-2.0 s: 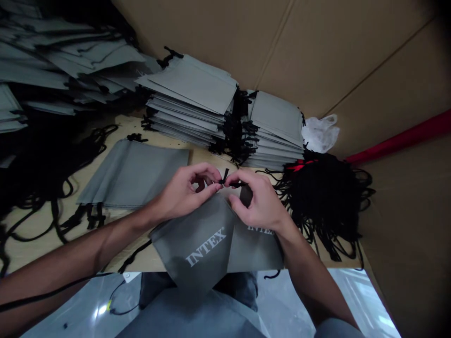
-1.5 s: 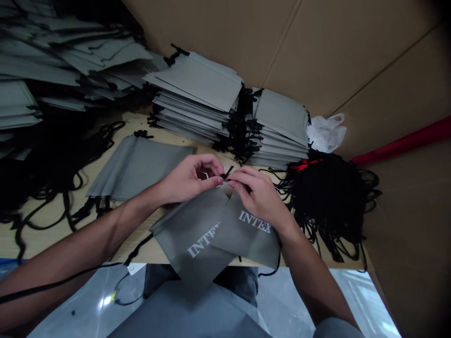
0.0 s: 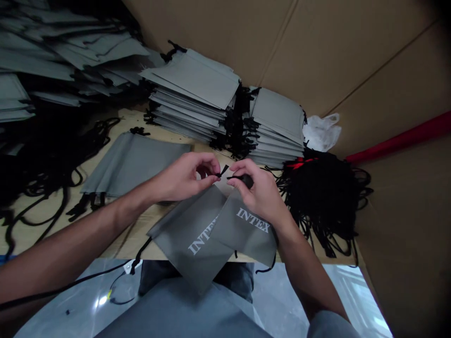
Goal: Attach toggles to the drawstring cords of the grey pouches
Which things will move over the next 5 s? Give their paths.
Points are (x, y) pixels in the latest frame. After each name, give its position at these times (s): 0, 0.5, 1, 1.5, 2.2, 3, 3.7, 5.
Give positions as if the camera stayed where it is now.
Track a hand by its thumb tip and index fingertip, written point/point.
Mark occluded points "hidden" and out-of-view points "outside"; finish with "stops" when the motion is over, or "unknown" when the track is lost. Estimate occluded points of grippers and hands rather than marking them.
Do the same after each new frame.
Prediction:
grey INTEX drawstring pouch: (195, 235) (191, 229) (189, 234) (188, 239) (184, 248) (184, 253) (185, 251) (189, 236)
grey INTEX drawstring pouch: (248, 223) (246, 224) (243, 224) (242, 227) (242, 232) (244, 236) (243, 237) (236, 229)
left hand: (221, 180)/(218, 176) (220, 182)/(219, 178) (218, 183)/(216, 178) (216, 186)/(219, 183) (211, 192)/(216, 194) (209, 196)/(215, 198) (209, 202)/(211, 199) (209, 190)/(212, 188)
right hand: (230, 180)/(228, 173) (227, 185)/(227, 181) (222, 183)/(221, 181) (225, 185)/(221, 182) (220, 193)/(219, 190) (219, 196)/(216, 192) (217, 200)/(215, 195) (222, 189)/(221, 185)

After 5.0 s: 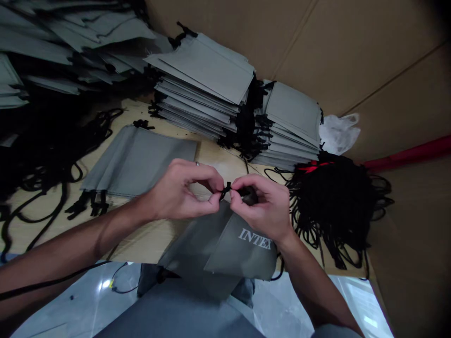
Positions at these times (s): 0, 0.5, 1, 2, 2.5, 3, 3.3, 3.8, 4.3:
grey INTEX drawstring pouch: (196, 246) (196, 235) (183, 229) (176, 227) stops
grey INTEX drawstring pouch: (247, 239) (251, 237) (257, 246) (257, 243) (252, 238) (256, 240) (258, 241) stops
left hand: (218, 194)/(221, 193) (229, 190)/(227, 192) (224, 188)/(229, 188) (222, 188)/(227, 192) stops
right hand: (232, 194)/(231, 189) (239, 188)/(241, 178) (236, 189)/(235, 181) (235, 195)/(234, 185) (232, 197)/(234, 186) (235, 195)/(232, 188) stops

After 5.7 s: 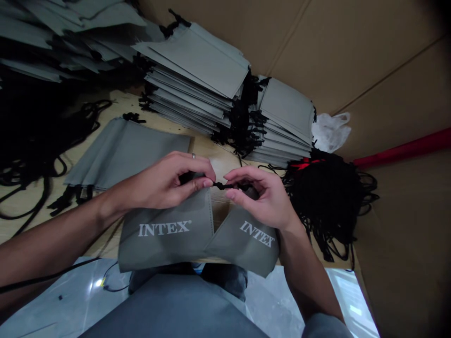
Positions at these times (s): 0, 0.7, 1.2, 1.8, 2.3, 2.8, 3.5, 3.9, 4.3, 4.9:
grey INTEX drawstring pouch: (166, 223) (163, 222) (160, 230) (160, 224) (166, 224) (171, 237) (187, 235) (178, 234) (178, 227) (170, 224)
grey INTEX drawstring pouch: (250, 234) (247, 235) (243, 240) (250, 238) (244, 232) (241, 235) (238, 237) (238, 236) (238, 235) (233, 229)
left hand: (210, 186)/(210, 190) (214, 187)/(211, 196) (214, 195)/(206, 206) (215, 191)/(220, 192) (215, 183)/(218, 189) (210, 186)/(213, 191) (211, 186)/(215, 191) (209, 189)/(203, 200) (204, 185)/(219, 196) (217, 184)/(225, 179)
right hand: (223, 197)/(224, 179) (222, 197)/(221, 182) (219, 198)/(221, 194) (228, 189)/(227, 189) (220, 198)/(221, 177) (216, 194)/(215, 188) (216, 193)/(216, 189) (217, 195)/(213, 193) (224, 190)/(223, 187) (236, 183)/(226, 174)

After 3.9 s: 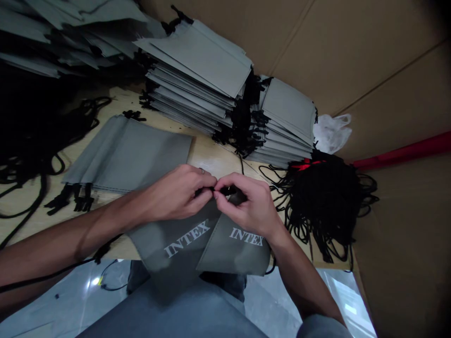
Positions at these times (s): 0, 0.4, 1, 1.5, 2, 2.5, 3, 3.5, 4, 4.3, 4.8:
grey INTEX drawstring pouch: (179, 235) (179, 228) (171, 224) (173, 220) (176, 221) (176, 222) (176, 222) (176, 232) (175, 235) (171, 236) (167, 246)
grey INTEX drawstring pouch: (240, 238) (240, 236) (235, 230) (235, 225) (232, 229) (234, 229) (236, 231) (229, 229) (229, 228) (226, 230) (228, 234)
left hand: (211, 190)/(205, 200) (206, 186)/(220, 197) (219, 185)/(227, 180) (222, 179)/(228, 171) (222, 180)/(227, 175) (222, 181)/(229, 179) (222, 183)/(230, 179) (222, 184)/(223, 190) (221, 186)/(230, 177) (221, 187)/(224, 183) (213, 192)/(217, 195)
right hand: (218, 195)/(214, 193) (226, 190)/(225, 188) (238, 184)/(229, 174) (240, 181)/(236, 183) (230, 184)/(235, 186) (231, 186)/(238, 186) (230, 189)/(230, 181) (225, 191)/(228, 179) (230, 183)/(229, 180) (229, 186)/(225, 183) (227, 191)/(222, 192)

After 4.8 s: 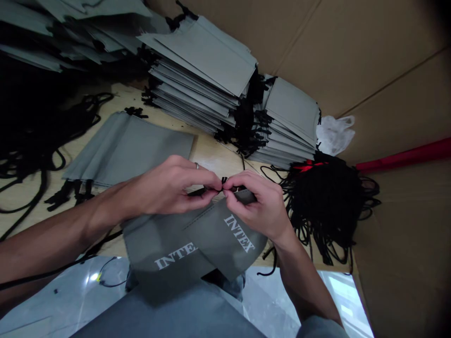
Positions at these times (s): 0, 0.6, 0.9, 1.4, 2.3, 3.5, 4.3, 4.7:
grey INTEX drawstring pouch: (168, 246) (168, 246) (173, 242) (166, 238) (167, 234) (165, 251) (167, 230) (169, 228)
grey INTEX drawstring pouch: (229, 235) (225, 236) (221, 233) (236, 241) (238, 239) (235, 262) (229, 225) (230, 227)
left hand: (215, 192)/(219, 195) (214, 192)/(219, 194) (222, 191)/(222, 183) (219, 199)/(220, 206) (218, 191)/(222, 197) (208, 204)/(208, 219) (223, 180)/(226, 170) (223, 179)/(232, 172)
right hand: (229, 191)/(224, 192) (229, 190)/(227, 186) (233, 184)/(231, 181) (226, 204)/(224, 194) (227, 201)/(227, 194) (225, 206)/(231, 199) (247, 176)/(243, 172) (248, 178)/(236, 161)

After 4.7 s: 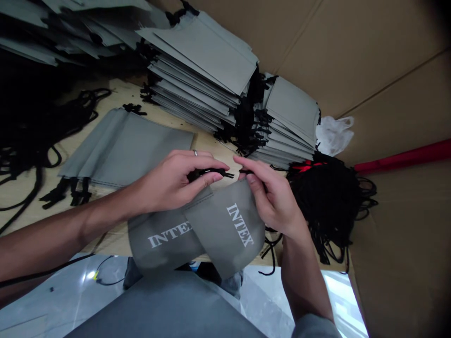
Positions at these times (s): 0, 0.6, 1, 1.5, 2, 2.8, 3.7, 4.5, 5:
grey INTEX drawstring pouch: (168, 227) (172, 227) (172, 227) (172, 226) (171, 227) (176, 235) (174, 239) (168, 248) (168, 250)
grey INTEX drawstring pouch: (229, 226) (237, 246) (233, 247) (233, 248) (234, 251) (228, 231) (228, 232) (230, 236) (229, 239)
left hand: (222, 178)/(232, 171) (226, 179)/(224, 176) (226, 181)/(224, 176) (227, 182)/(225, 178) (227, 181)/(226, 176) (227, 178)/(226, 176) (225, 182)/(227, 178) (213, 189)/(212, 193) (212, 189)/(214, 193)
right hand: (248, 178)/(236, 160) (236, 187)/(251, 189) (236, 183)/(251, 189) (237, 183)/(251, 189) (237, 183)/(251, 188) (228, 185)/(231, 181) (231, 184)/(227, 180) (227, 191)/(223, 186) (228, 193)/(225, 189)

